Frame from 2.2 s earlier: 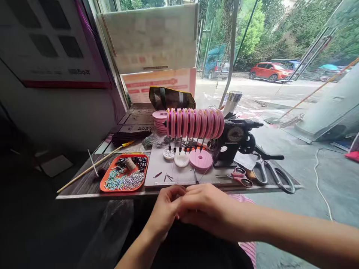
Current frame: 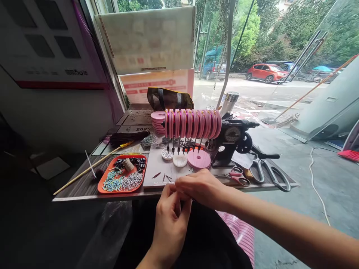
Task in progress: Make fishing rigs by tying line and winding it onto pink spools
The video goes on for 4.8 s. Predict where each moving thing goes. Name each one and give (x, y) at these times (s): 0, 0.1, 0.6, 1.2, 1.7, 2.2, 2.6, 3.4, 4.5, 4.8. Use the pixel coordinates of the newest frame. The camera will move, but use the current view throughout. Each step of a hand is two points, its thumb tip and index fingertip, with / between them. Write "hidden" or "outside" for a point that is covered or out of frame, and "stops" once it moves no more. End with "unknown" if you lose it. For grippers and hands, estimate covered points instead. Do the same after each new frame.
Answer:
thin purple fishing line rig with small fittings: hidden hidden (184, 189) (185, 191) (191, 193) (201, 202) (202, 204) (193, 194) (205, 209) (208, 210)
left hand: (191, 196)/(194, 205) (190, 197)/(193, 203) (193, 195)/(194, 202) (193, 195)/(193, 203) (187, 198)/(197, 197) (201, 206)/(199, 210) (203, 207)/(199, 208) (190, 204)/(199, 202) (206, 214)/(203, 211) (209, 213)/(206, 215)
right hand: (180, 188)/(185, 197) (179, 187)/(184, 195) (181, 181)/(183, 189) (181, 182)/(181, 189) (179, 182)/(179, 187) (213, 222)/(204, 224) (207, 220)/(202, 223) (176, 190)/(182, 193) (203, 206)/(205, 214) (212, 222)/(213, 223)

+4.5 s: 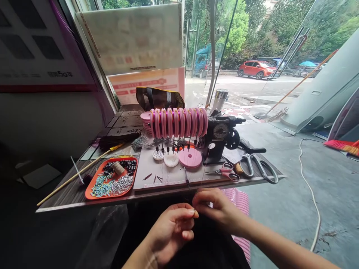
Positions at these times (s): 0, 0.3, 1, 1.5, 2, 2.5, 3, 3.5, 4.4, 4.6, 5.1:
thin purple fishing line rig with small fittings: (195, 210) (198, 211) (183, 199) (186, 200) (198, 208) (202, 211) (204, 211) (205, 212) (205, 208) stops
left hand: (195, 215)/(192, 212) (198, 213)/(196, 215) (179, 208)/(187, 206) (183, 206)/(189, 209) (199, 214)/(194, 211) (204, 215)/(199, 218) (204, 218)/(202, 214) (207, 215)/(204, 219) (205, 215)/(204, 221) stops
right hand: (193, 207)/(195, 214) (202, 222)/(204, 223) (174, 194)/(176, 199) (174, 194)/(173, 195) (205, 228)/(197, 225) (206, 222)/(205, 229) (202, 213)/(203, 217) (212, 222)/(213, 224) (215, 214)/(219, 227) (211, 208)/(214, 216) (211, 210)/(211, 217)

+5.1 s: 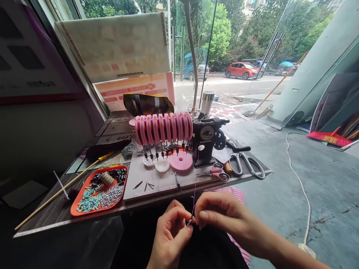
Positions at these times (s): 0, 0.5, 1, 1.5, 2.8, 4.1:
left hand: (194, 224)/(193, 226) (193, 221)/(194, 226) (191, 219)/(193, 225) (192, 222)/(194, 226) (190, 232)/(193, 227) (196, 220)/(193, 229)
right hand: (198, 216)/(200, 224) (202, 214)/(207, 224) (196, 212)/(200, 222) (200, 214)/(212, 225) (194, 212)/(193, 217) (194, 232)/(190, 232)

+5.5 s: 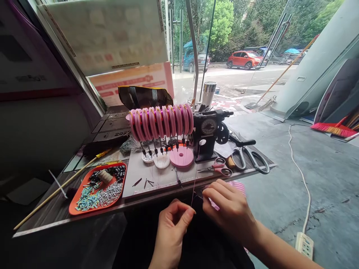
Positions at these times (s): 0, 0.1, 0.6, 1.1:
left hand: (194, 206)/(192, 217) (193, 206)/(192, 217) (195, 205)/(194, 215) (190, 216)/(185, 228)
right hand: (207, 192)/(205, 205) (207, 193)/(206, 205) (204, 194)/(204, 206) (200, 200)/(201, 213)

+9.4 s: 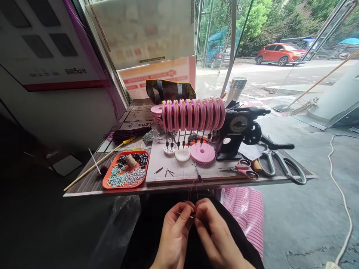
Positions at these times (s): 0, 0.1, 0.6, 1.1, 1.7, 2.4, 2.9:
thin purple fishing line rig with small fittings: (192, 206) (191, 204) (178, 205) (176, 211) (179, 214) (179, 210) (177, 210)
left hand: (190, 206)/(189, 206) (186, 206)/(185, 206) (161, 211)/(171, 216) (162, 223)/(168, 241) (181, 241)/(180, 253) (172, 223)/(172, 247) (163, 210)/(160, 231)
right hand: (198, 221)/(195, 222) (195, 225)/(192, 226) (212, 210)/(209, 210) (194, 206)/(194, 209) (200, 206)/(194, 206) (202, 200)/(192, 197) (205, 208)/(199, 211)

